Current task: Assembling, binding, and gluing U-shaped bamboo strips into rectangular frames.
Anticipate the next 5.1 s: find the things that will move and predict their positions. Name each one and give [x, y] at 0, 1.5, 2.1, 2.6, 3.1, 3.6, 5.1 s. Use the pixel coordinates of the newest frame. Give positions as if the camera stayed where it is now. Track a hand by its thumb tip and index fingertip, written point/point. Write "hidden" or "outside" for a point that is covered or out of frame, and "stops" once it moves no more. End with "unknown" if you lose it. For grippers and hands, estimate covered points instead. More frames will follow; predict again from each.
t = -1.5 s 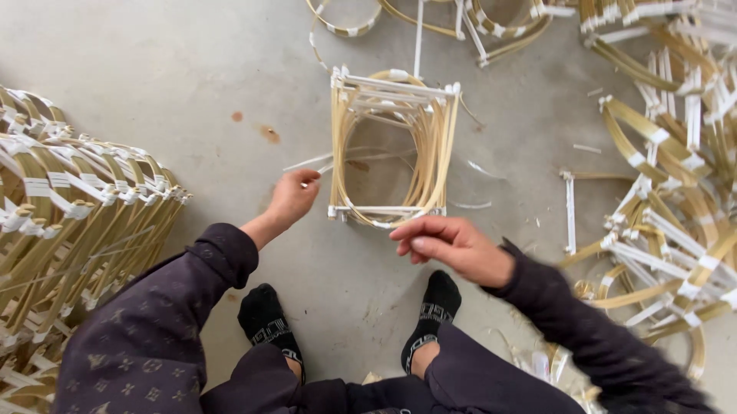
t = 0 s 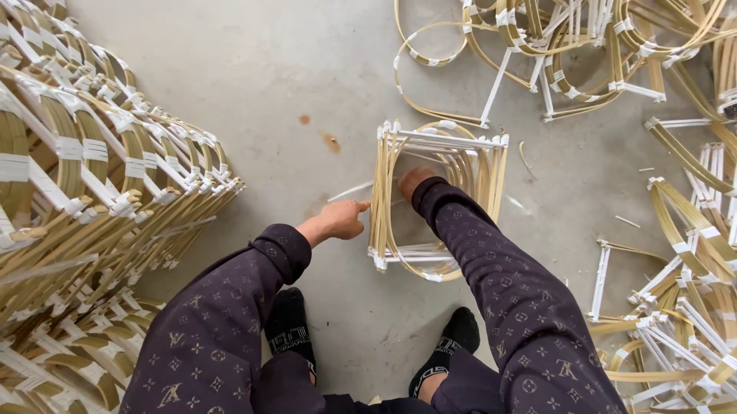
white plastic tie strip: [352, 192] [362, 195] [380, 201] [379, 192] [386, 197] [397, 197] [382, 188]
left hand: [350, 223]/[369, 201] [308, 202]/[314, 196] [359, 203]/[374, 198] [359, 188]/[370, 186] [387, 200]/[393, 197] [392, 193]/[397, 194] [357, 179]/[369, 186]
right hand: [409, 185]/[412, 186] [421, 188]/[419, 187] [410, 209]/[389, 196] [394, 202]/[385, 188] [393, 200]/[392, 189] [408, 200]/[398, 175] [412, 169]/[406, 175]

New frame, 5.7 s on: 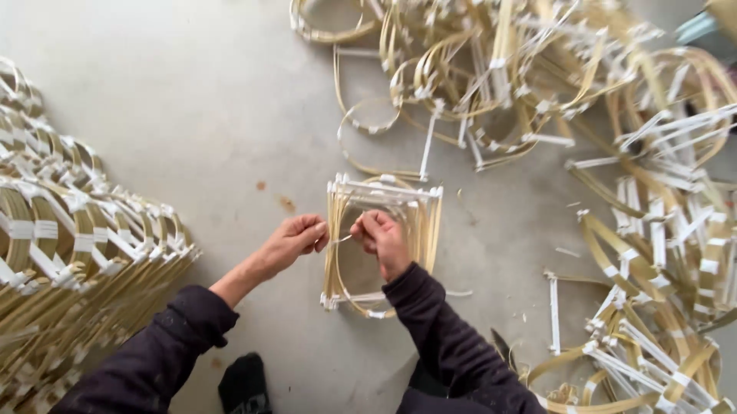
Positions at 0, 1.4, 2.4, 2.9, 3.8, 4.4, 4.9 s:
white plastic tie strip: [342, 239] [344, 235] [340, 231] [344, 220] [363, 213] stops
white plastic tie strip: [458, 293] [458, 293] [458, 293] [458, 293] [430, 240] [418, 229] [447, 227]
left hand: [324, 224]/[324, 239] [336, 233]/[338, 231] [338, 233]/[335, 228] [343, 242]/[335, 228] [365, 233]/[367, 227] [372, 232]/[360, 231] [439, 254]/[447, 232]
right hand: [365, 215]/[361, 225] [348, 241]/[343, 232] [349, 229]/[342, 228] [356, 216]/[358, 210] [460, 242]/[463, 242] [445, 224]/[440, 220] [443, 244]/[445, 236]

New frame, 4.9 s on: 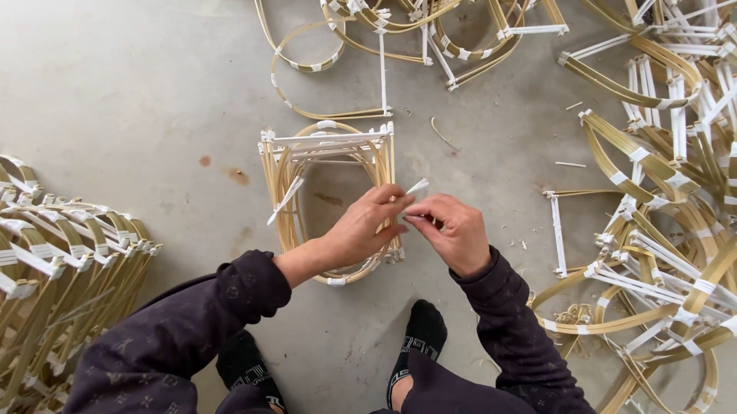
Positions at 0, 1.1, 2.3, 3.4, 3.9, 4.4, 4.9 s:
stack of bamboo frames: [330, 201] [330, 201] [330, 201] [340, 213] [342, 222] [342, 222] [337, 216]
white plastic tie strip: [410, 195] [421, 225] [404, 229] [389, 223] [407, 219] [413, 217] [391, 226]
left hand: [407, 226]/[414, 200] [412, 244]/[411, 243] [395, 250]/[412, 238] [378, 222]/[386, 238] [384, 216]/[394, 223] [403, 235]/[408, 234] [383, 230]/[385, 240]
right hand: [411, 214]/[412, 204] [439, 216]/[434, 217] [402, 233]/[401, 226] [399, 204]/[396, 188] [425, 210]/[419, 212] [424, 212]/[415, 215] [403, 203]/[401, 207]

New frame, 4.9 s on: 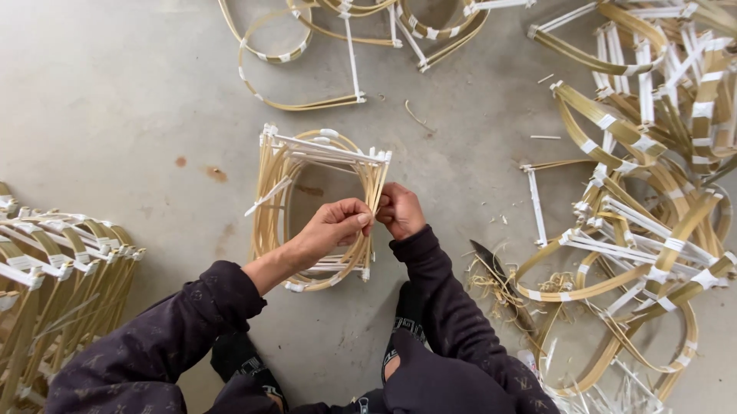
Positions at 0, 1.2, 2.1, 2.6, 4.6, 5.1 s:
stack of bamboo frames: [320, 207] [331, 210] [331, 210] [331, 210] [181, 178] outside
white plastic tie strip: [375, 213] [414, 201] [398, 212] [396, 213] hidden hidden
left hand: [366, 217]/[369, 227] [395, 209]/[392, 211] [391, 205]/[384, 209] [396, 218]/[389, 212] [189, 288]/[193, 261] unknown
right hand: [388, 189]/[385, 193] [405, 207]/[400, 200] [401, 213]/[396, 206] [402, 215]/[393, 211] unknown

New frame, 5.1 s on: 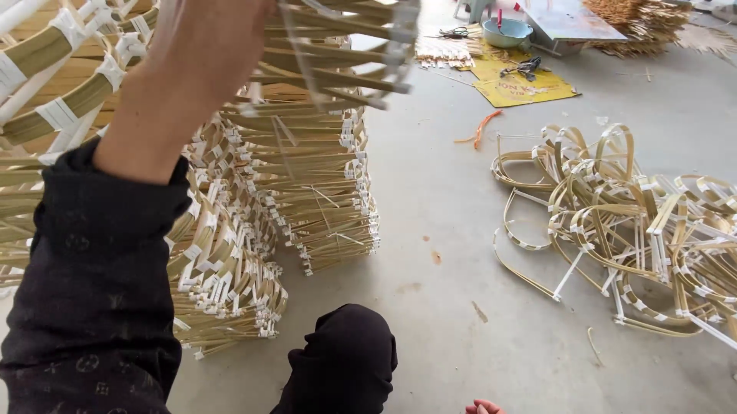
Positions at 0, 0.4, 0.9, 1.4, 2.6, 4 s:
stack of bamboo frames: [389, 139] [286, 54] hidden hidden hidden hidden

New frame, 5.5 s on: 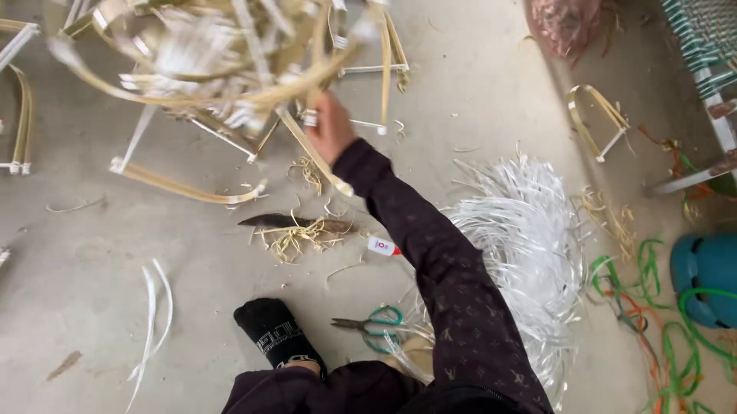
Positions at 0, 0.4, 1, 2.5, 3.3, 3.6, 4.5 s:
pair of white plastic strips: hidden [164, 353] outside [131, 375] [213, 323] [171, 357] [210, 327]
tangled bunch of bamboo frames: [219, 58] [68, 33] [166, 21] stops
right hand: [312, 122]/[317, 106] [188, 78]/[171, 39] [102, 286]/[56, 251] [146, 349]/[91, 331] [245, 252]/[252, 245] [214, 315]/[216, 305] [213, 259]/[202, 255]

